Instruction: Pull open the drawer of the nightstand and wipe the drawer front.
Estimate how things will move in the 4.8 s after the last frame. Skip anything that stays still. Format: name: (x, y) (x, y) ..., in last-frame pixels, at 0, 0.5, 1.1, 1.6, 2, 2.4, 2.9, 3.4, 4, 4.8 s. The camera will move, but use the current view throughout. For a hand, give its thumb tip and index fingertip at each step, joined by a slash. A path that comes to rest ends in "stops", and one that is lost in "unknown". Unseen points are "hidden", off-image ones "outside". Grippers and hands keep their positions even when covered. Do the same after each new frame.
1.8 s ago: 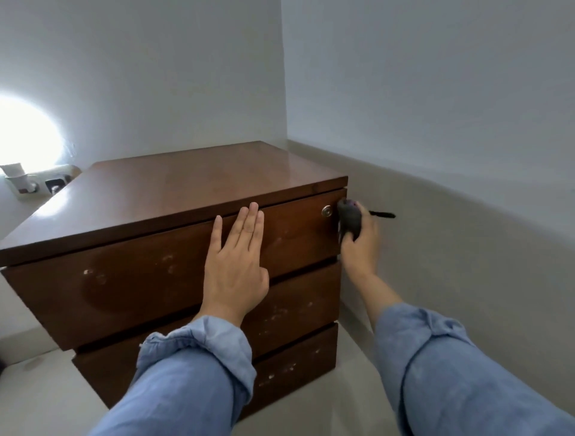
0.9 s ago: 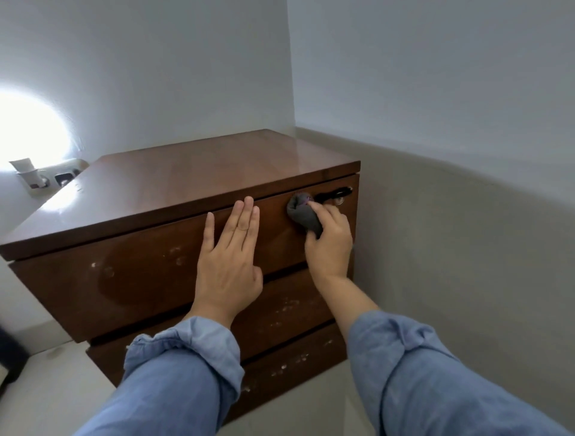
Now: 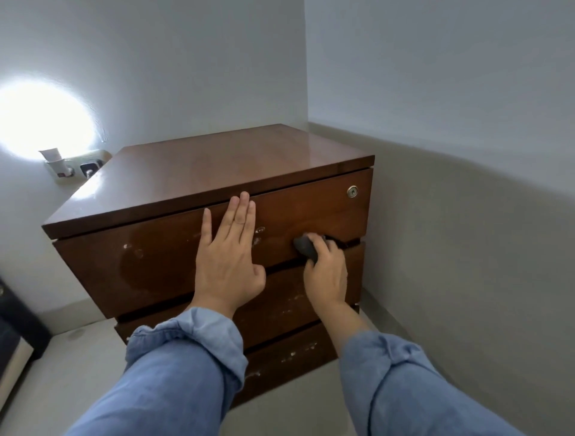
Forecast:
dark gray and purple rag: (307, 246) (340, 225) (327, 218) (299, 240) (270, 205) (250, 259) (238, 221) (238, 251) (206, 292) (168, 296)
left hand: (253, 266)/(248, 204) (259, 264)/(249, 202) (256, 263)/(248, 201) (233, 276)/(222, 211) (206, 275)/(201, 214) (209, 281)/(202, 216) (167, 281)/(164, 222) (153, 283)/(152, 225) (153, 294)/(143, 228) (126, 306)/(110, 240)
right hand: (314, 258)/(307, 233) (344, 235)/(348, 214) (318, 225)/(329, 208) (311, 250)/(305, 230) (279, 215)/(273, 194) (261, 275)/(253, 254) (244, 232)/(239, 210) (242, 260)/(235, 241) (225, 298)/(204, 285) (187, 298)/(166, 287)

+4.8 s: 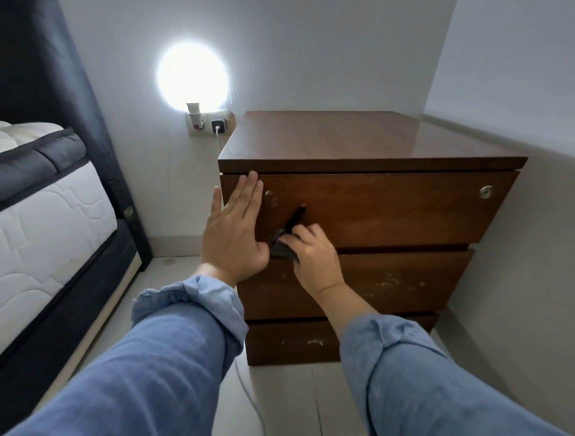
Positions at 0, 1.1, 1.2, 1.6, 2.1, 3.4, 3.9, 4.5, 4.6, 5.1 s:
dark gray and purple rag: (284, 245) (267, 213) (254, 189) (245, 259) (397, 256) (245, 204) (353, 234) (482, 269) (467, 263) (369, 290)
left hand: (259, 242)/(259, 184) (226, 212)/(223, 181) (219, 215)/(224, 191) (221, 244)/(233, 224) (291, 258)/(271, 226) (260, 293)/(258, 251) (290, 298)/(290, 253) (335, 299)/(340, 254) (338, 303)/(340, 256) (331, 301)/(337, 257)
right hand: (299, 252)/(284, 237) (278, 226)/(267, 200) (266, 202)/(257, 175) (266, 265)/(246, 250) (403, 246)/(403, 222) (259, 215)/(254, 191) (350, 246)/(368, 210) (481, 273)/(482, 261) (466, 270)/(469, 259) (374, 304)/(375, 284)

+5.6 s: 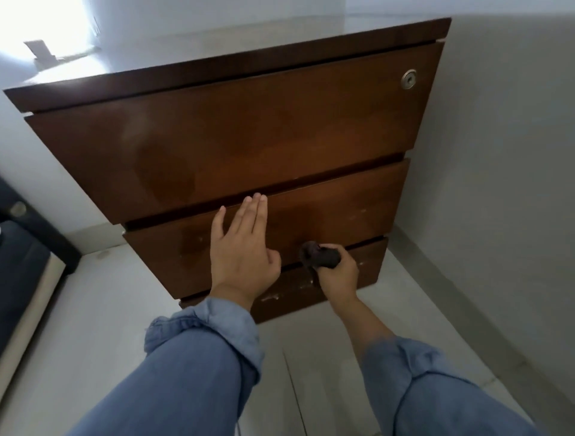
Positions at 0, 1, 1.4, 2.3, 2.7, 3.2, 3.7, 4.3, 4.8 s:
dark gray and purple rag: (319, 257) (328, 238) (296, 263) (189, 236) (200, 299) (275, 226) (252, 276) (222, 273) (291, 297)
left hand: (268, 249)/(261, 197) (299, 238)/(295, 187) (283, 239)/(281, 188) (109, 267)/(133, 245) (114, 269)/(136, 248) (147, 284)/(163, 273) (156, 287)/(169, 279) (150, 292)/(166, 281) (225, 312)/(223, 296)
right hand: (312, 261)/(316, 249) (328, 256)/(327, 237) (287, 267)/(281, 261) (181, 258)/(185, 231) (218, 311)/(195, 301) (284, 248)/(275, 223) (272, 284)/(252, 272) (232, 271)/(220, 268) (295, 309)/(285, 277)

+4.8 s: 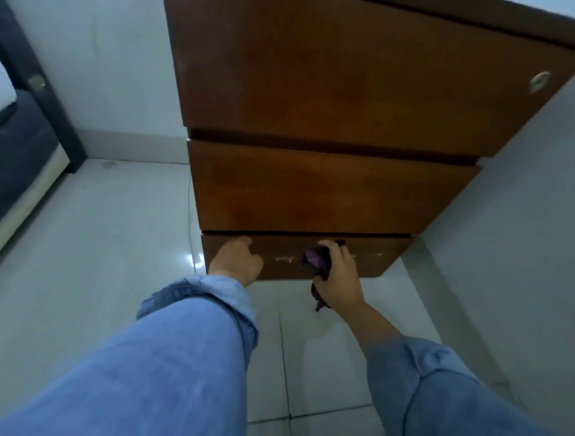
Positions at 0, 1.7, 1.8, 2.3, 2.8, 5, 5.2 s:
dark gray and purple rag: (318, 264) (382, 258) (372, 254) (307, 275) (382, 271) (289, 268) (271, 272)
left hand: (254, 258)/(251, 243) (299, 270)/(305, 229) (298, 273)/(304, 231) (295, 264)/(301, 232) (308, 270)/(311, 234) (272, 260)/(280, 230) (268, 261)/(276, 231)
right hand: (319, 277)/(318, 244) (387, 254)/(374, 253) (384, 254)/(370, 255) (310, 268)/(298, 272) (389, 270)/(379, 271) (295, 258)/(280, 261) (271, 258)/(255, 265)

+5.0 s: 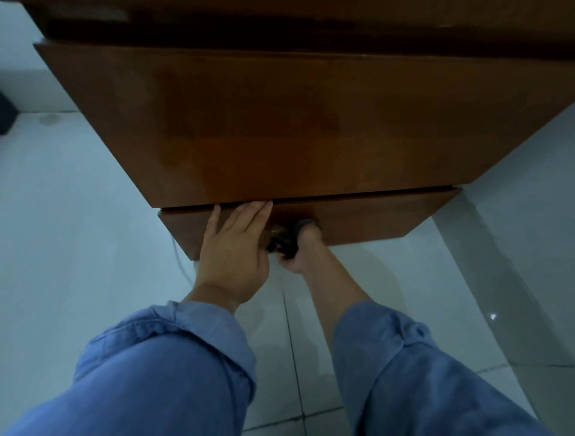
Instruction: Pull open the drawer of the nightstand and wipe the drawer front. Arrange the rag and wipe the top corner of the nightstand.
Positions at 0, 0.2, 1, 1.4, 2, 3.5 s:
dark gray and purple rag: (287, 240) (266, 246) (222, 254) (195, 258) (269, 228) (242, 213)
left hand: (260, 242)/(268, 197) (253, 245)/(262, 199) (165, 232)/(172, 211) (157, 221)/(172, 205) (134, 220)/(164, 207) (195, 147)/(211, 185)
right hand: (294, 226)/(276, 233) (263, 229)/(244, 239) unknown

